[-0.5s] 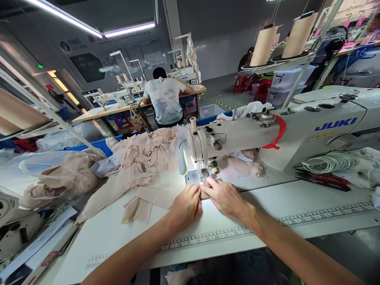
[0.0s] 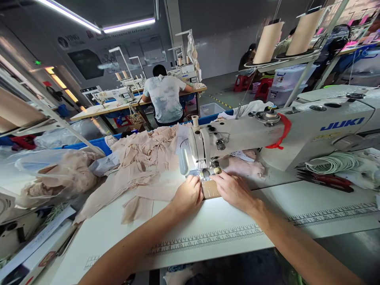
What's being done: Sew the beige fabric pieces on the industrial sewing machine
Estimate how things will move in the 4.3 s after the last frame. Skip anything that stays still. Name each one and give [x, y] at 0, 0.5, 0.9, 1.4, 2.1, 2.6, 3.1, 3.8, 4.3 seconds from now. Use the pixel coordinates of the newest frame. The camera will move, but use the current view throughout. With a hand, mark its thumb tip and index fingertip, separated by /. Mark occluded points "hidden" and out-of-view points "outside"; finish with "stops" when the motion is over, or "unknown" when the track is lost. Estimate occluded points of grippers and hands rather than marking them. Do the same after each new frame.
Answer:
sewn beige fabric piece: [163, 195] [162, 195] [162, 195] [162, 193] outside [194, 284] hidden hidden hidden
beige fabric strip: [167, 191] [166, 191] [166, 191] [164, 190] [122, 246] hidden hidden hidden hidden
left hand: [200, 188]/[205, 185] [201, 189]/[205, 185] [200, 186]/[204, 185] [192, 177]/[197, 176] [128, 276]/outside [169, 283]/outside unknown
right hand: [221, 182]/[211, 181] [213, 170]/[215, 178] [214, 171]/[217, 180] [213, 178]/[210, 181] outside [225, 267]/[226, 270] [253, 185]/[250, 187] [247, 166]/[245, 169] [248, 165]/[246, 168]

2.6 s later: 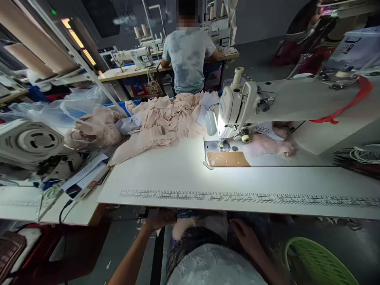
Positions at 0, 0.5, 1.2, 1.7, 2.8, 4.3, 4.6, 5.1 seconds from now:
sheer beige fabric strip: hidden hidden hidden hidden [158, 140] [170, 162] [194, 168] [194, 168]
right hand: [229, 222]/[227, 225] [281, 160]/[275, 162] [275, 144]/[270, 147] [277, 143]/[273, 145] [273, 143]/[271, 144] [217, 166]/[217, 163] [223, 162]/[224, 163] [232, 159]/[229, 163]

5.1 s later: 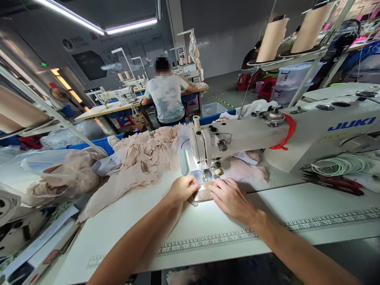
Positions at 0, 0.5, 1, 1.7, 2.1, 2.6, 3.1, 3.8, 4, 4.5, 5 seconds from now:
sheer beige fabric strip: [177, 207] [177, 210] [169, 201] [169, 194] [169, 194] [170, 192] [167, 192] [190, 208] [174, 211] [161, 202] [161, 200]
left hand: [198, 186]/[195, 190] [199, 185]/[195, 189] [200, 195]/[205, 197] [202, 188]/[207, 185] [203, 188]/[207, 186] [203, 186]/[205, 187] [198, 182]/[200, 181] [195, 200]/[192, 202] [175, 193]/[172, 196] [147, 184]/[151, 179] [118, 170]/[124, 173]
right hand: [214, 191]/[212, 196] [215, 193]/[206, 193] [211, 195]/[207, 195] [219, 181]/[215, 185] [217, 179]/[214, 182] [217, 171]/[219, 180] [218, 173]/[219, 181] [208, 192]/[200, 187] [210, 188]/[206, 190] [206, 191]/[206, 198] [215, 188]/[211, 191]

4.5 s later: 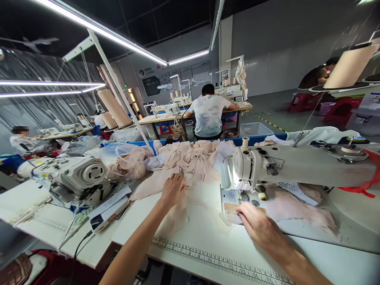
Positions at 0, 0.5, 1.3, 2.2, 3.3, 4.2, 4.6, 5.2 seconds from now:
sheer beige fabric strip: [193, 207] [194, 205] [205, 211] [194, 203] [191, 203] [192, 201] stops
beige fabric strip: [175, 176] [176, 176] [195, 205] [213, 221] [198, 202] [199, 199] stops
left hand: [182, 186]/[186, 184] [165, 167]/[168, 171] [213, 200]/[212, 202] [228, 207]/[224, 208] [231, 210]/[234, 216] [235, 211]/[241, 211] [236, 211]/[240, 212] [235, 208]/[239, 210]
right hand: [243, 213]/[241, 221] [254, 213]/[248, 215] [238, 223]/[230, 219] [252, 218]/[240, 215] [247, 220]/[240, 219] [265, 210]/[255, 211] [254, 200]/[253, 206] [254, 193]/[259, 208]

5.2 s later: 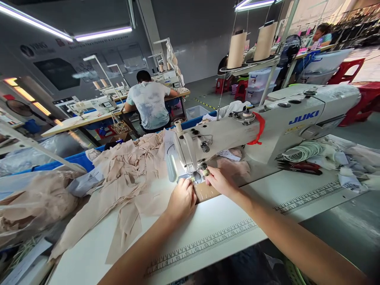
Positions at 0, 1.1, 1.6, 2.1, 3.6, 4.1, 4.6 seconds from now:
sheer beige fabric strip: [148, 206] outside outside hidden hidden hidden hidden
beige fabric strip: [158, 199] [105, 281] hidden hidden hidden hidden hidden
small sheer fabric piece: hidden hidden hidden hidden hidden [199, 197] [187, 196]
left hand: [192, 191]/[196, 190] outside outside outside [222, 169]/[222, 171] [188, 193]/[181, 199] [176, 191]/[172, 200]
right hand: [202, 171]/[208, 182] outside [225, 272]/[227, 276] [242, 173]/[238, 174] [235, 168]/[233, 167] [236, 168]/[235, 169] [207, 193]/[202, 189]

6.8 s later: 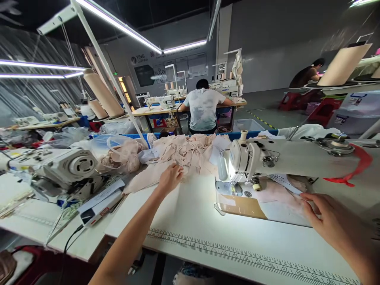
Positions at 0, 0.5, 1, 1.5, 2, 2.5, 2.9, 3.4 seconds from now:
sheer beige fabric strip: [169, 173] [174, 174] [197, 205] [197, 204] [197, 204] [189, 205] [187, 204] [189, 199]
left hand: [182, 175]/[185, 174] [182, 171]/[181, 176] [231, 199]/[223, 200] [226, 199]/[223, 200] [227, 198]/[224, 199] unknown
right hand: [305, 202]/[300, 199] [267, 214]/[258, 208] [235, 212]/[236, 213] [238, 210]/[236, 211] [245, 208]/[237, 208] [239, 211]/[236, 212] [241, 208]/[234, 205] [250, 200]/[244, 201]

